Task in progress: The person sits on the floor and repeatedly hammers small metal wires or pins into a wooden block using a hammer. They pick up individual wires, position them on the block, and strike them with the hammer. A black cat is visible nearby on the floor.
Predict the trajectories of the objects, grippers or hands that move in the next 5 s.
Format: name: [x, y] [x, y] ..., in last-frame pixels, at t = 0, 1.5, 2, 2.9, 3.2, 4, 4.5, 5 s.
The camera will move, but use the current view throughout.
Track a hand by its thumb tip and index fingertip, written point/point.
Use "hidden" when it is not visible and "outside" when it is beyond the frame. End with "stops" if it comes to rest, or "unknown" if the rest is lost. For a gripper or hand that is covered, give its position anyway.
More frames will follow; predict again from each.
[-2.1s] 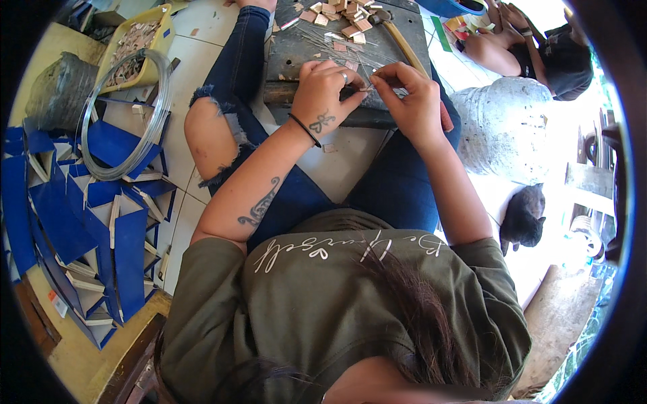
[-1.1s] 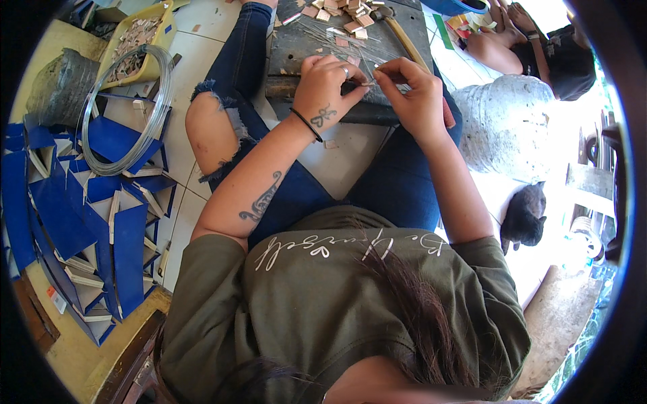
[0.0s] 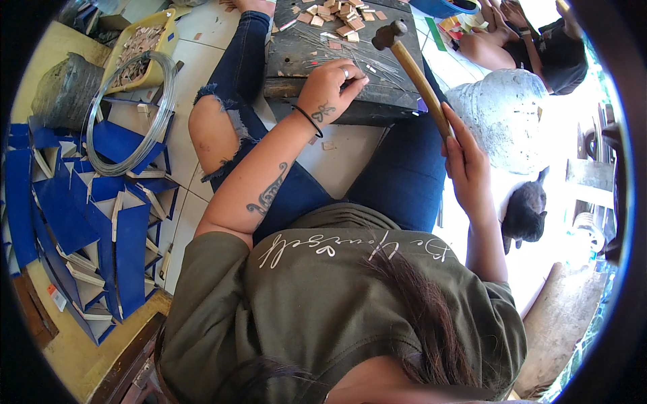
hammer with wooden handle: [418, 79] [420, 89] [407, 54] [403, 47] stops
small wooden block: [361, 78] [361, 79] [347, 67] hidden hidden hidden hidden hidden
small wooden block: hidden hidden hidden [316, 9] [319, 16] [353, 84] stops
left hand: [366, 79]/[359, 77] [365, 85]/[362, 80] [351, 71]/[349, 69] [320, 11]/[318, 0] [322, 17]/[320, 8] [353, 90]/[349, 83] stops
right hand: [449, 140]/[445, 108] [451, 155]/[449, 120] [425, 89]/[425, 69] [381, 63]/[383, 60] [373, 66]/[373, 62] [371, 72]/[370, 68] [361, 76]/[366, 73] [361, 76]/[362, 71]

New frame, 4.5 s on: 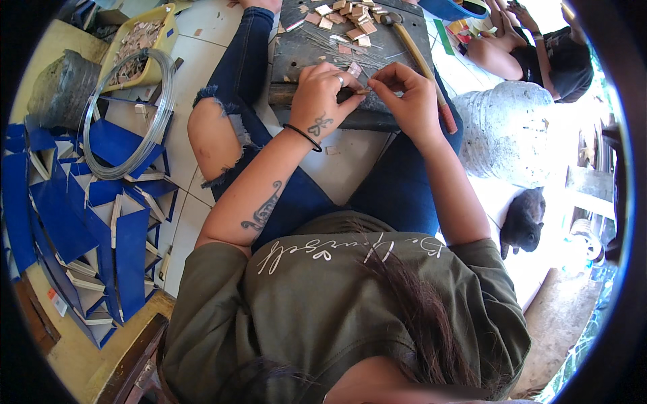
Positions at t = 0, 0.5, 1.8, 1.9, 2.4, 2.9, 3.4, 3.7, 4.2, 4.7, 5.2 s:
hammer with wooden handle: [417, 56] [417, 56] [425, 101] [414, 112] [422, 109] [413, 79] [413, 73] stops
short metal wire: [369, 89] [367, 87] [372, 85] [371, 85] [373, 85] hidden hidden hidden [391, 106] [392, 116] [396, 117]
left hand: [361, 97]/[357, 88] [362, 96]/[357, 87] [366, 87]/[361, 85] [366, 88]/[362, 87] [370, 88]/[365, 87] [357, 101]/[356, 101] [357, 107]/[359, 103] [360, 113]/[365, 117] [382, 122]/[380, 117] [380, 121]/[382, 139] [382, 122]/[379, 141]
right hand: [371, 84]/[376, 80] [371, 85]/[372, 79] [446, 175]/[450, 138] [444, 175]/[445, 140] [445, 177]/[447, 142] [415, 105]/[426, 95] [366, 109]/[370, 104] [374, 106]/[374, 109] [399, 101]/[398, 107] [401, 108]/[407, 114] [406, 110]/[412, 117]

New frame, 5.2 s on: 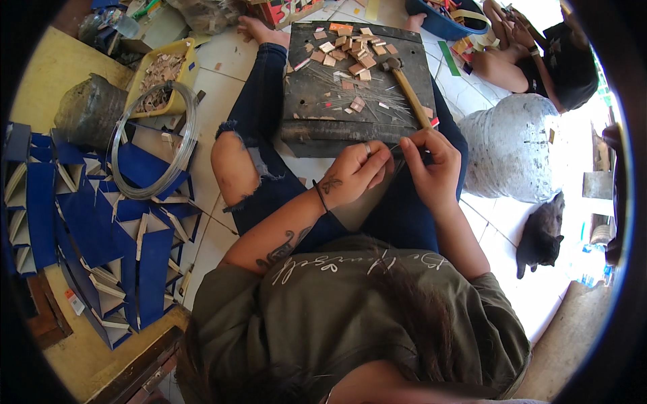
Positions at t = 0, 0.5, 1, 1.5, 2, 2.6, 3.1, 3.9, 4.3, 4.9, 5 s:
small wooden block: hidden hidden hidden hidden hidden hidden hidden hidden [376, 134] [361, 120] [359, 119]
short metal wire: [395, 146] [396, 150] [400, 152] [401, 155] [401, 153] [399, 147] [401, 151] [401, 158] [393, 122] [373, 106] [367, 108]
left hand: [383, 151]/[382, 169] [379, 156]/[383, 170] [382, 159]/[390, 163] [380, 165]/[389, 168] [378, 156]/[390, 170] [386, 154]/[394, 158] [385, 158]/[396, 163] [377, 168]/[388, 175] [384, 140]/[384, 132] [365, 122]/[363, 115] [364, 122]/[362, 116]
right hand: [403, 140]/[409, 145] [401, 142]/[405, 149] [403, 144]/[409, 151] [403, 147]/[404, 156] [408, 149]/[406, 147] [404, 141]/[404, 141] [405, 143]/[406, 148] [407, 150]/[404, 163] [398, 117]/[401, 118] [376, 105]/[382, 105] [370, 105]/[377, 105]

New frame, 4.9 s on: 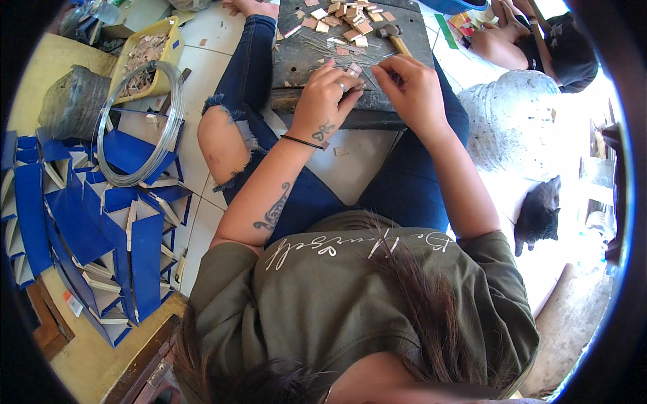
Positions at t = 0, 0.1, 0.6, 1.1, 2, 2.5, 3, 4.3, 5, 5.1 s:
hammer with wooden handle: [405, 54] [405, 54] [417, 72] [425, 98] [413, 111] [424, 60] [407, 56] [400, 47] stops
left hand: [362, 90]/[360, 83] [361, 90]/[359, 83] [364, 88]/[361, 87] [363, 88]/[359, 86] [363, 88]/[359, 85] [362, 87]/[358, 83] [149, 52]/[153, 51] [362, 36]/[363, 31] [346, 83]/[341, 75] [352, 86]/[349, 78]
right hand: [374, 71]/[380, 72] [368, 71]/[376, 72] [430, 101]/[439, 85] [450, 160]/[450, 123] [450, 164]/[444, 129] [449, 112]/[446, 82] [419, 84]/[424, 59] [396, 65]/[401, 62] [386, 71]/[391, 71] [389, 68]/[393, 65]

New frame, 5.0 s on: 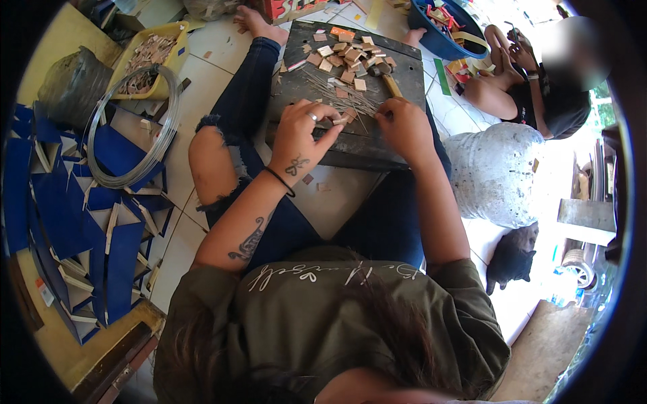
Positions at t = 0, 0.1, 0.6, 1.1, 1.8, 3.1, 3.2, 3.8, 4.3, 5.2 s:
hammer with wooden handle: [396, 93] [396, 93] [396, 93] [396, 93] [396, 93] [411, 142] [406, 148] [421, 141] [430, 142] [402, 160]
small wooden block: [341, 120] [345, 122] [355, 131] [353, 131] [354, 125] [357, 126] [357, 126] [358, 126] [362, 131] [344, 144]
short metal wire: hidden hidden hidden [363, 125] [360, 123] [365, 126] [365, 126] [366, 125] [364, 130] [361, 139]
left hand: [340, 125]/[337, 117] [345, 128]/[344, 121] [354, 136]/[354, 122] [354, 136]/[350, 130] [358, 131]/[356, 122] [360, 128]/[356, 126] unknown
right hand: [379, 116]/[384, 115] [382, 113]/[387, 110] [394, 115]/[397, 98] [370, 122]/[372, 119] [363, 122]/[366, 116] [444, 205]/[438, 174] [443, 205]/[436, 174] [439, 206]/[434, 176] [441, 199]/[443, 172] [420, 214]/[424, 184]

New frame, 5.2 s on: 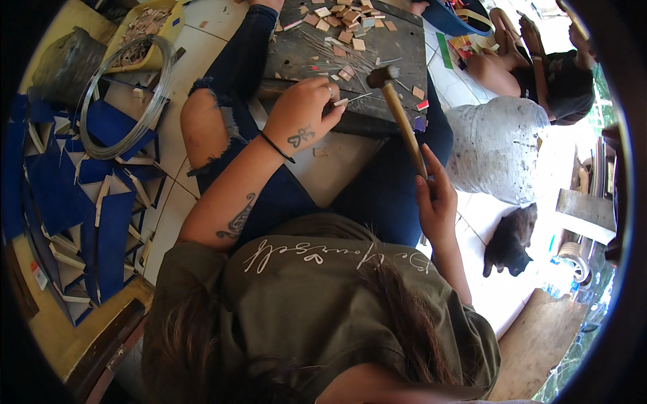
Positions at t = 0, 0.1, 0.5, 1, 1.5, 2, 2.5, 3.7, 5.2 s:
hammer with wooden handle: [402, 121] [398, 125] [393, 132] [396, 134] [419, 114] [417, 108] [417, 102] [412, 68] [398, 52]
small wooden block: [341, 102] [340, 103] [340, 104] [340, 104] [343, 88] [358, 85] [363, 83] [348, 82] hidden
left hand: [346, 108]/[333, 106] [345, 107]/[332, 105] [345, 108]/[332, 107] [343, 108]/[332, 107] [349, 99]/[347, 91] [364, 89]/[359, 85] [367, 87]/[363, 85] [354, 82]/[347, 84] [351, 21]/[348, 12]
right hand: [420, 180]/[426, 148] [419, 182]/[423, 150] [417, 182]/[418, 149] [422, 182]/[420, 152] [427, 170]/[434, 142] [427, 165]/[432, 137] [440, 169]/[442, 135] [428, 111]/[429, 87] [380, 72]/[383, 67]

